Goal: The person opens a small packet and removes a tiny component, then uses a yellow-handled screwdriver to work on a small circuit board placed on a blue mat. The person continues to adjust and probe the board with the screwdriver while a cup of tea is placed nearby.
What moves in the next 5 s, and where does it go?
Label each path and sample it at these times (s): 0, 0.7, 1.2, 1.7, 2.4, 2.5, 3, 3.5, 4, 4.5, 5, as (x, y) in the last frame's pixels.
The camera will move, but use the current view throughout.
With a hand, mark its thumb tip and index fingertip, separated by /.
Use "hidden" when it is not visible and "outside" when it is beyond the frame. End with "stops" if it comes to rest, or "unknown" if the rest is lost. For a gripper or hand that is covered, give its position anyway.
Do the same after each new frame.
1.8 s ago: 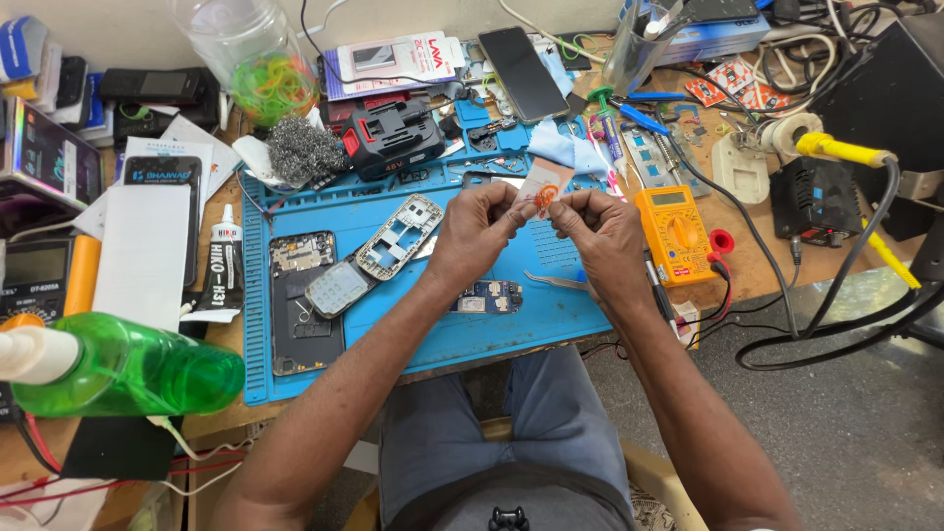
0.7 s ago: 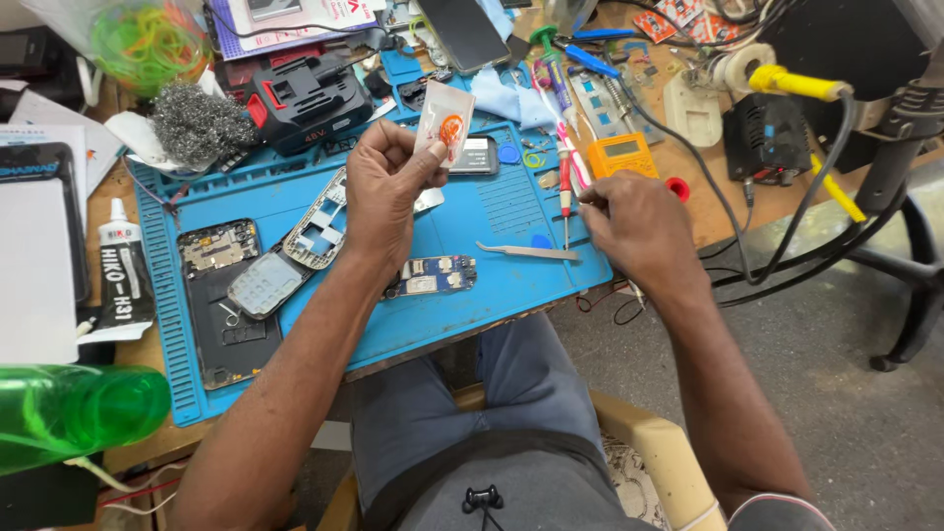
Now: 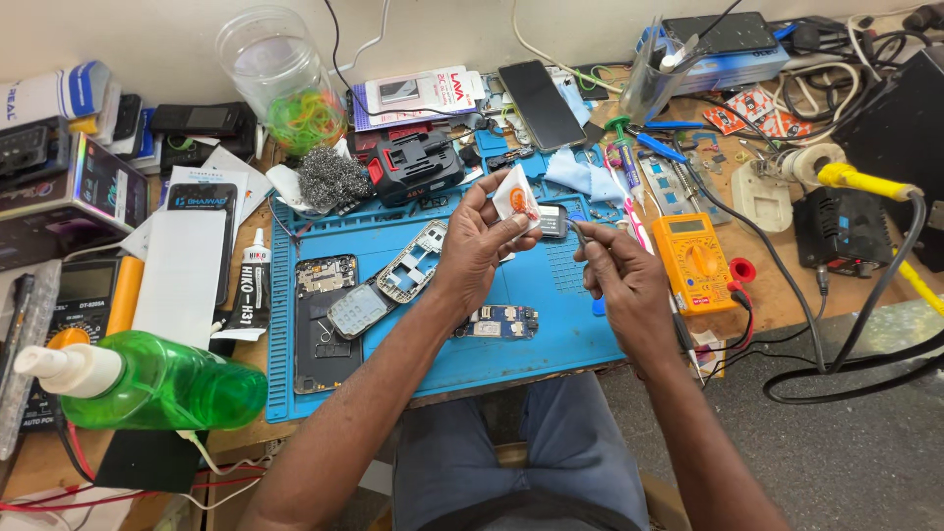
small white packet with orange print: (516, 199) (516, 205) (514, 204) (517, 206) (516, 214) (517, 214) (512, 218) (492, 206) (502, 224) stops
metal tweezers: (581, 237) (561, 240) (554, 234) (552, 235) (551, 244) (551, 244) (545, 246) (562, 258) (566, 266) (563, 263) hidden
tiny component with red wire: hidden hidden hidden hidden hidden hidden hidden (565, 244) (561, 247) (541, 228) (544, 240)
left hand: (526, 218)/(515, 176) (527, 218)/(523, 186) (526, 216)/(523, 186) (528, 218)/(525, 187) (533, 223)/(530, 192) (533, 225)/(530, 194) (533, 225)/(528, 195) (512, 206)/(501, 171) (538, 231)/(538, 234) (534, 225)/(537, 231) (544, 233)/(542, 235)
right hand: (588, 248)/(578, 227) (562, 248)/(560, 226) (561, 249)/(559, 225) (558, 249)/(556, 223) (558, 253)/(551, 230) (559, 254)/(554, 228) (554, 251)/(551, 228) (570, 255)/(564, 245) (568, 265)/(562, 253) (570, 259)/(576, 241) (550, 245)/(547, 242)

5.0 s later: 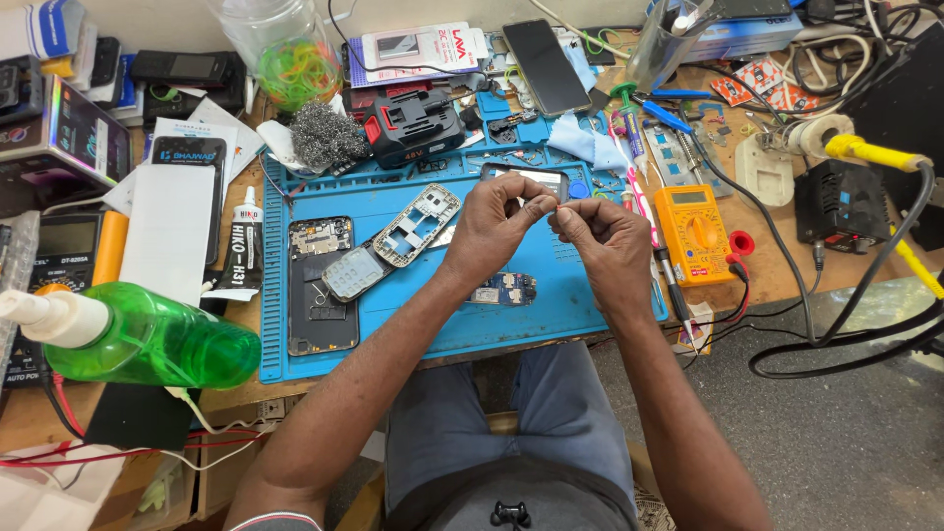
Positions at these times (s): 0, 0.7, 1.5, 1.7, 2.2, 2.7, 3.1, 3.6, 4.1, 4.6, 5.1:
tiny component with red wire: (555, 208) (556, 206) (555, 204) (564, 208) (567, 206) (562, 211) (564, 208) (572, 224) (562, 304) stops
left hand: (555, 200)/(553, 203) (548, 192)/(553, 208) (548, 193)/(557, 208) (555, 206)/(558, 205) (563, 215)/(559, 219) (560, 215)/(556, 220) (562, 216)/(558, 215) (568, 228)/(568, 219) (505, 313)/(503, 299) (484, 313)/(487, 273) (482, 309)/(480, 272)
right hand: (561, 214)/(557, 210) (567, 216)/(562, 213) (568, 216)/(563, 212) (575, 212)/(571, 207) (572, 214)/(577, 191) (569, 218)/(569, 204) (573, 217)/(572, 203) (578, 227)/(581, 219) (568, 311)/(576, 301) (561, 299)/(568, 284) (611, 207)/(614, 197)

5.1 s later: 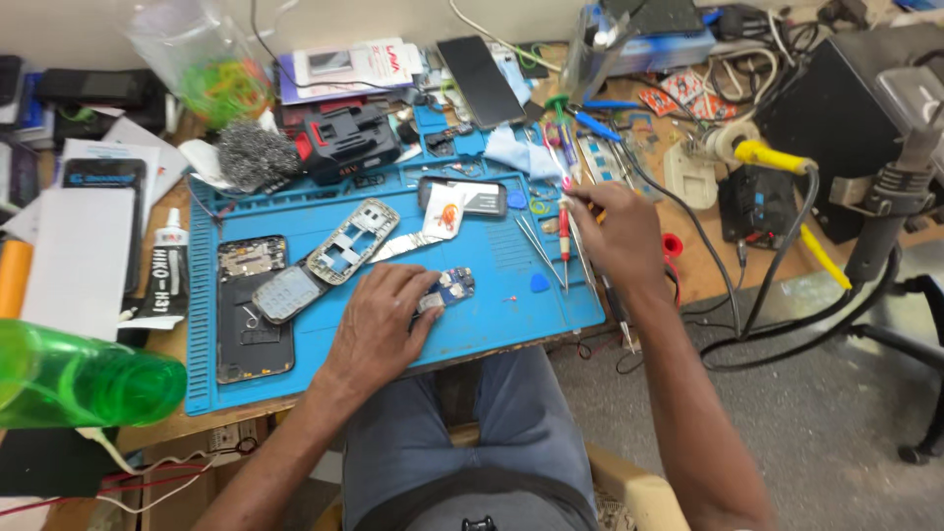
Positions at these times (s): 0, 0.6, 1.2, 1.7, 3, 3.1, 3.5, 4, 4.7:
light blue cleaning cloth: (522, 153) (503, 161) (472, 301) (499, 295) (535, 200) stops
small blue circuit board: (444, 289) (425, 302) (436, 277) (433, 280) (440, 282) (450, 283) (476, 274) (447, 279) (457, 265)
thin yellow-handled screwdriver-like tool: (824, 258) (824, 258) (824, 258) (824, 258) (824, 258) (824, 258) (824, 258) (725, 284) (557, 327)
left hand: (439, 309)/(436, 271) (439, 318)/(434, 275) (446, 304)/(447, 285) (443, 305)/(444, 290) (441, 313)/(440, 281) (447, 315)/(444, 278) (462, 304)/(461, 263) (440, 302)/(436, 267) (463, 284)/(462, 258)
right hand: (567, 199)/(571, 188) (519, 173)/(528, 153) (490, 301)/(469, 282) (522, 291)/(499, 270) (655, 323)/(664, 310) (731, 344)/(734, 332) (847, 305)/(832, 295) (817, 315)/(824, 310) (536, 325)/(542, 307)

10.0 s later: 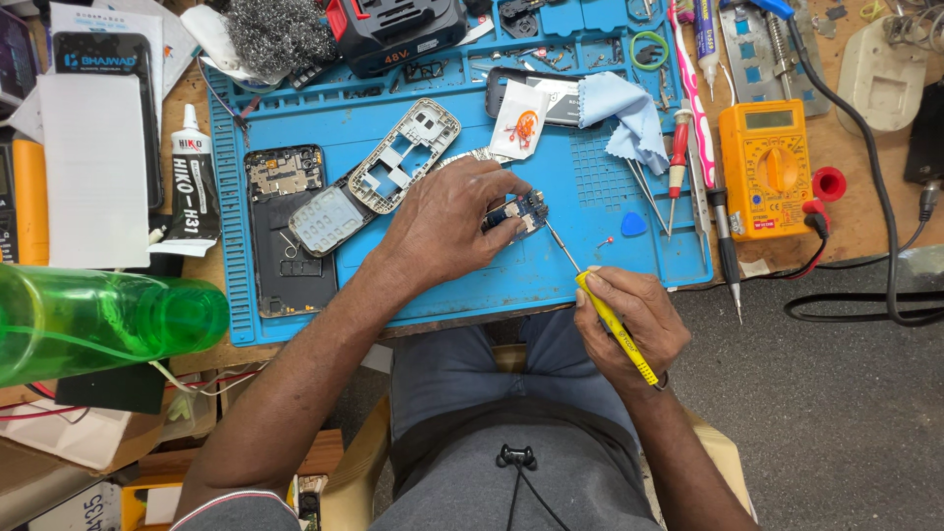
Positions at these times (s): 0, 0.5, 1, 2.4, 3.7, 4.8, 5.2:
thin yellow-handled screwdriver-like tool: (614, 323) (613, 324) (613, 324) (615, 324) (614, 323) (613, 324) (639, 323)
right hand: (581, 290)/(591, 278) (580, 288)/(592, 278) (581, 289)/(592, 276) (582, 288)/(594, 278) (583, 288)/(593, 276) (582, 290)/(590, 279) (601, 285)/(615, 274)

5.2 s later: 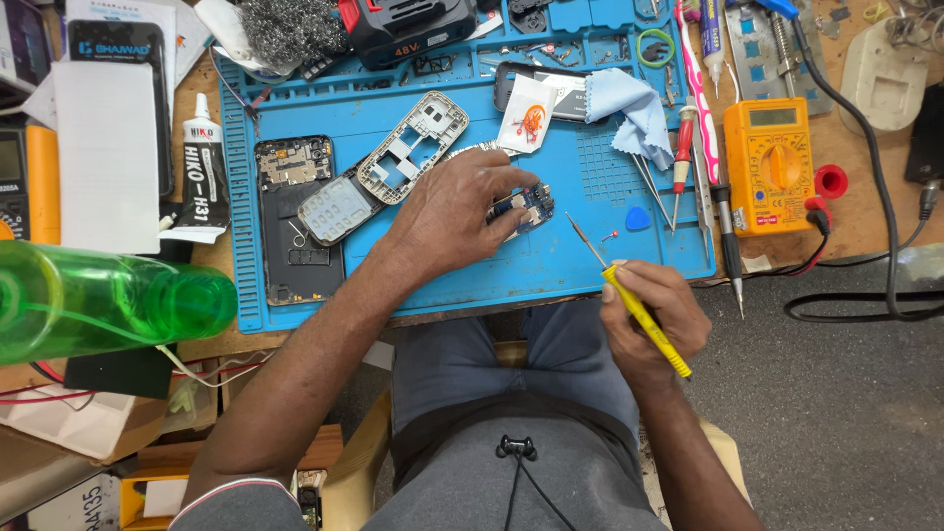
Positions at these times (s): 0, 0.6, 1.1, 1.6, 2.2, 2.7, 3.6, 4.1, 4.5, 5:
thin yellow-handled screwdriver-like tool: (643, 317) (623, 311) (623, 311) (629, 317) (752, 374) (652, 333) (624, 312) stops
right hand: (606, 279)/(620, 268) (589, 276)/(601, 266) (589, 276)/(600, 266) (596, 281)/(609, 272) (745, 364)/(770, 346) (630, 300)/(645, 286) (592, 278)/(601, 264) stops

